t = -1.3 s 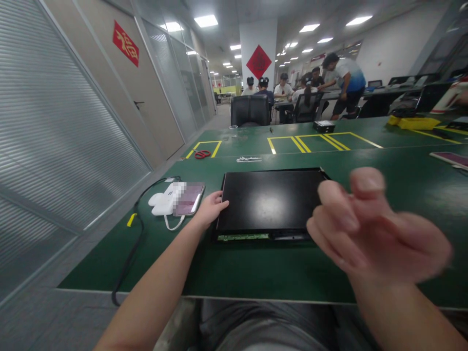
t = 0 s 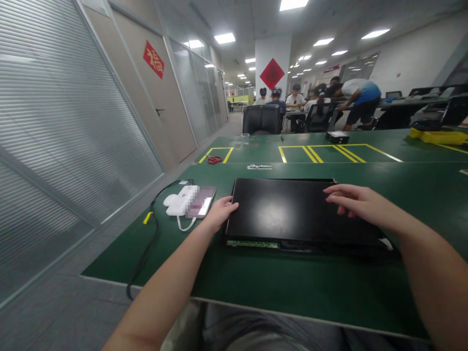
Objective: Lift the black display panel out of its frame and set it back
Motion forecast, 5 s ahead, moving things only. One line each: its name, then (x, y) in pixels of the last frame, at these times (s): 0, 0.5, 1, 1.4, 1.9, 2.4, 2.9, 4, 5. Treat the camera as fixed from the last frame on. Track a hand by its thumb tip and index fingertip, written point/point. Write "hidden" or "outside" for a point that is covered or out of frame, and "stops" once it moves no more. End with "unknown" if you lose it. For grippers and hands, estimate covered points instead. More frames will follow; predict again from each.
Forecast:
left hand: (241, 205)/(238, 198) (240, 206)/(237, 199) (239, 209)/(236, 203) (237, 209)/(235, 202) (234, 210)/(236, 198) (231, 209)/(231, 206) (230, 209)/(235, 205) (234, 198)/(226, 191) (234, 200)/(233, 201)
right hand: (329, 197)/(324, 195) (358, 212)/(354, 207) (361, 215)/(353, 211) (363, 215)/(354, 211) (364, 216)/(354, 211) (366, 218)/(354, 211) (365, 218)/(352, 210) (363, 218)/(351, 210) (358, 197)/(348, 210)

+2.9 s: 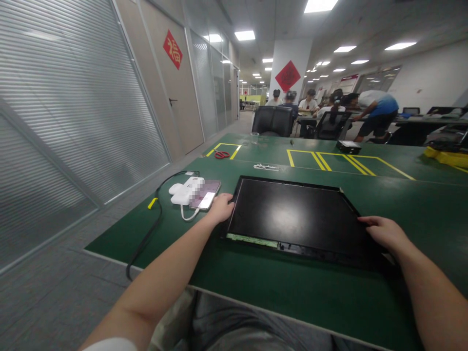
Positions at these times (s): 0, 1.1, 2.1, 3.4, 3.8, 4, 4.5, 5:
black display panel: (296, 214) (292, 210) (290, 211) (305, 201) (343, 193) (360, 190) (406, 198) (409, 204)
left hand: (233, 204)/(238, 202) (238, 194)/(231, 187) (238, 196)/(238, 197) (235, 189)/(235, 184) (238, 197)/(239, 193) (239, 202)/(243, 198) (242, 207)/(245, 204) (242, 209)/(246, 206)
right hand: (369, 231)/(356, 222) (367, 231)/(355, 222) (364, 209)/(352, 221) (372, 213)/(366, 208) unknown

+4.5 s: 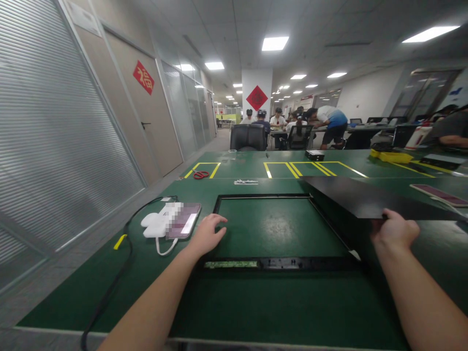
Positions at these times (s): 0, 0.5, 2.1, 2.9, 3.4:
black display panel: (362, 197) (366, 201) (293, 210) (282, 193) (280, 213)
left hand: (224, 228)/(228, 225) (225, 230)/(229, 227) (219, 211)/(217, 208) (213, 210)/(202, 195) (220, 216)/(213, 205)
right hand: (378, 210)/(393, 214) (374, 218)/(393, 221) (352, 212)/(357, 207) (337, 214)/(336, 200) (332, 217)/(330, 207)

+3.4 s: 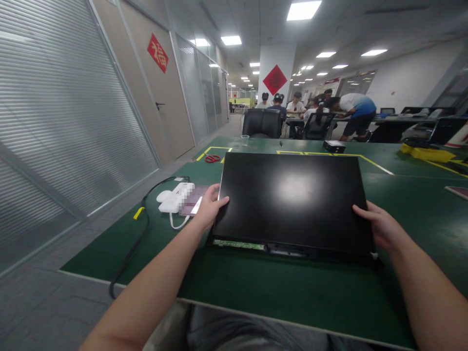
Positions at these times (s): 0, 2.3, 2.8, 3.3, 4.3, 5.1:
black display panel: (292, 202) (285, 213) (285, 213) (284, 215) (283, 215) (288, 211)
left hand: (231, 199)/(224, 188) (233, 212)/(227, 203) (233, 211)/(227, 204) (232, 212)/(228, 204) (219, 207)/(222, 208) (229, 198)/(226, 193)

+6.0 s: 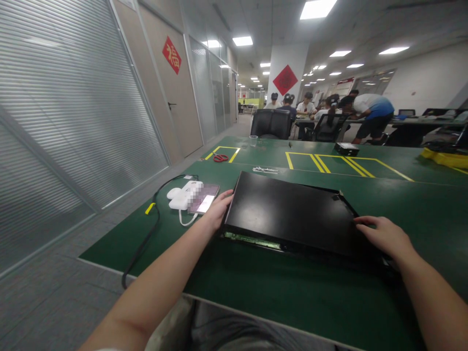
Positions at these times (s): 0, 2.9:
black display panel: (292, 212) (384, 195)
left hand: (240, 193)/(233, 190) (246, 203)/(247, 199)
right hand: (356, 223)/(354, 223) (409, 214)/(438, 214)

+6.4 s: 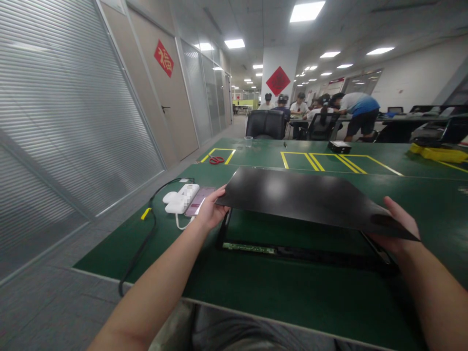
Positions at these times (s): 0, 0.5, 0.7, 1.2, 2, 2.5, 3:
black display panel: (303, 197) (297, 196) (284, 197) (283, 201) (289, 207) (289, 209) (289, 212)
left hand: (225, 192)/(230, 183) (224, 193)/(229, 182) (220, 191)/(227, 178) (223, 196)/(227, 185) (231, 205)/(231, 194) (233, 206)/(232, 196) (234, 201)/(231, 200)

